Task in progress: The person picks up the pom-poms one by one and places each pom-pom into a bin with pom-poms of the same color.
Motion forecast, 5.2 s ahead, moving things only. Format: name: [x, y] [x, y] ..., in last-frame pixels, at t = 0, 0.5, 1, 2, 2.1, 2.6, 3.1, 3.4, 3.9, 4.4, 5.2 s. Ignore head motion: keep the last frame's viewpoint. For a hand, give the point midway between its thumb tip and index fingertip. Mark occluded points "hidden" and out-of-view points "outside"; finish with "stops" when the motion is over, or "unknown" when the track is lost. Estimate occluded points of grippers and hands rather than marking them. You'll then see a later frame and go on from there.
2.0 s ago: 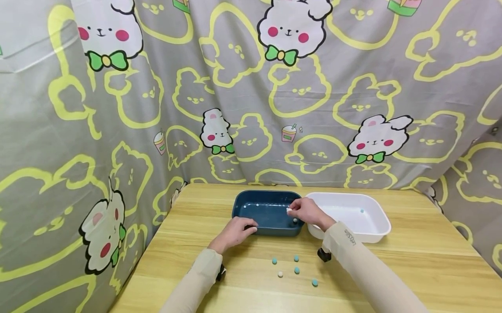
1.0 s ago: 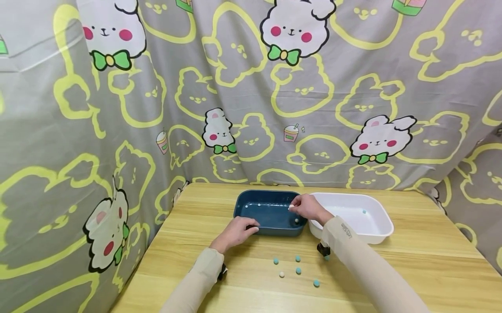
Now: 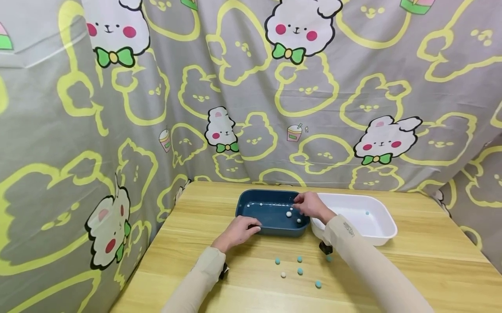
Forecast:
small white pom-pom: [283, 275] [283, 275] [283, 275] [283, 276] [283, 276] [284, 277] [286, 257] [288, 246] [292, 237] [293, 234] [295, 225]
right hand: [294, 206] [294, 227] [287, 267] [285, 282] [284, 282] [285, 282] [286, 261] [287, 251] [291, 243] [292, 238] [293, 230]

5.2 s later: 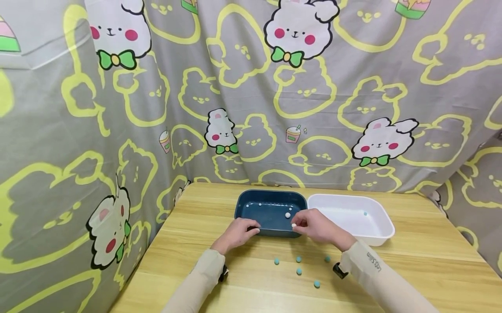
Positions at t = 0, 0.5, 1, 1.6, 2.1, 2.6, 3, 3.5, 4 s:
small white pom-pom: [293, 225] [293, 223] [291, 214] [292, 208] [289, 206] [283, 208] [280, 207] [264, 205] [264, 205]
right hand: [292, 230] [292, 227] [291, 218] [291, 211] [289, 209] [282, 210] [280, 210] [283, 207] [314, 214]

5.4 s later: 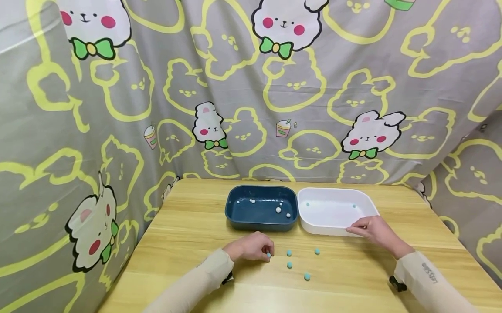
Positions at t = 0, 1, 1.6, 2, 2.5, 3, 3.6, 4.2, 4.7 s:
blue pom-pom: [268, 255] [297, 233] [302, 227] [304, 223] [305, 220] [302, 222] [301, 221] [304, 214] [313, 208]
left hand: [272, 261] [300, 240] [305, 233] [307, 229] [309, 226] [307, 227] [306, 224] [308, 215] [316, 211]

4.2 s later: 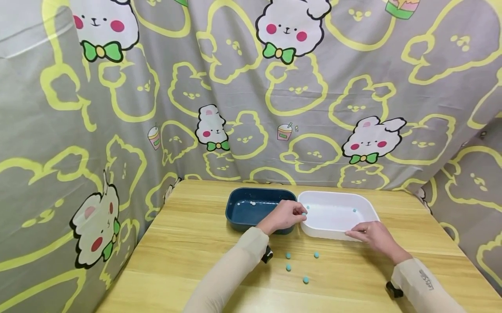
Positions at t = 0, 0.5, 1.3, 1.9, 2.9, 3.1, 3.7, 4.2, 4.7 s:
blue pom-pom: [304, 215] [313, 210] [339, 207] stops
blue pom-pom: [288, 256] [288, 256] [288, 256] [288, 256] [289, 254] [289, 252] [294, 248] [298, 243] [302, 239]
left hand: [308, 218] [316, 213] [306, 218] [292, 251] [291, 260] [291, 258] [296, 252] [301, 247] [304, 243]

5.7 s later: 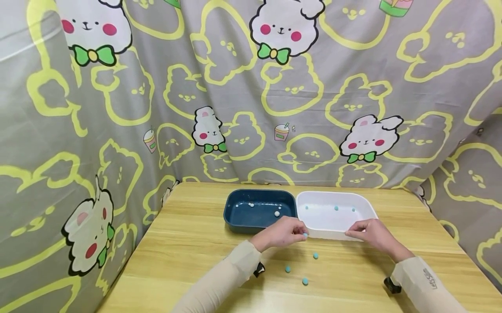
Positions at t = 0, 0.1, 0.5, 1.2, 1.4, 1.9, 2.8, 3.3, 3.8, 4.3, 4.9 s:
blue pom-pom: [305, 235] [306, 235] [308, 235] [316, 225] [317, 222] [316, 219] [316, 211] [322, 225] stops
left hand: [308, 239] [309, 239] [311, 239] [320, 230] [320, 226] [320, 222] [318, 214] [309, 233] [293, 266] [291, 273] [292, 272]

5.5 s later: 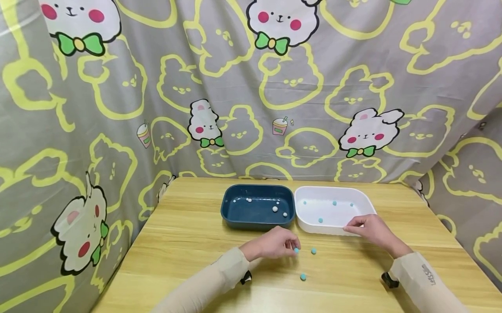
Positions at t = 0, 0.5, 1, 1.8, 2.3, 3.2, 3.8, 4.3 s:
blue pom-pom: [296, 250] [300, 245] [306, 241] [309, 238] [311, 235] [316, 231] [313, 236] [314, 235]
left hand: [299, 255] [303, 249] [309, 244] [312, 242] [314, 239] [320, 236] [317, 240] [317, 239]

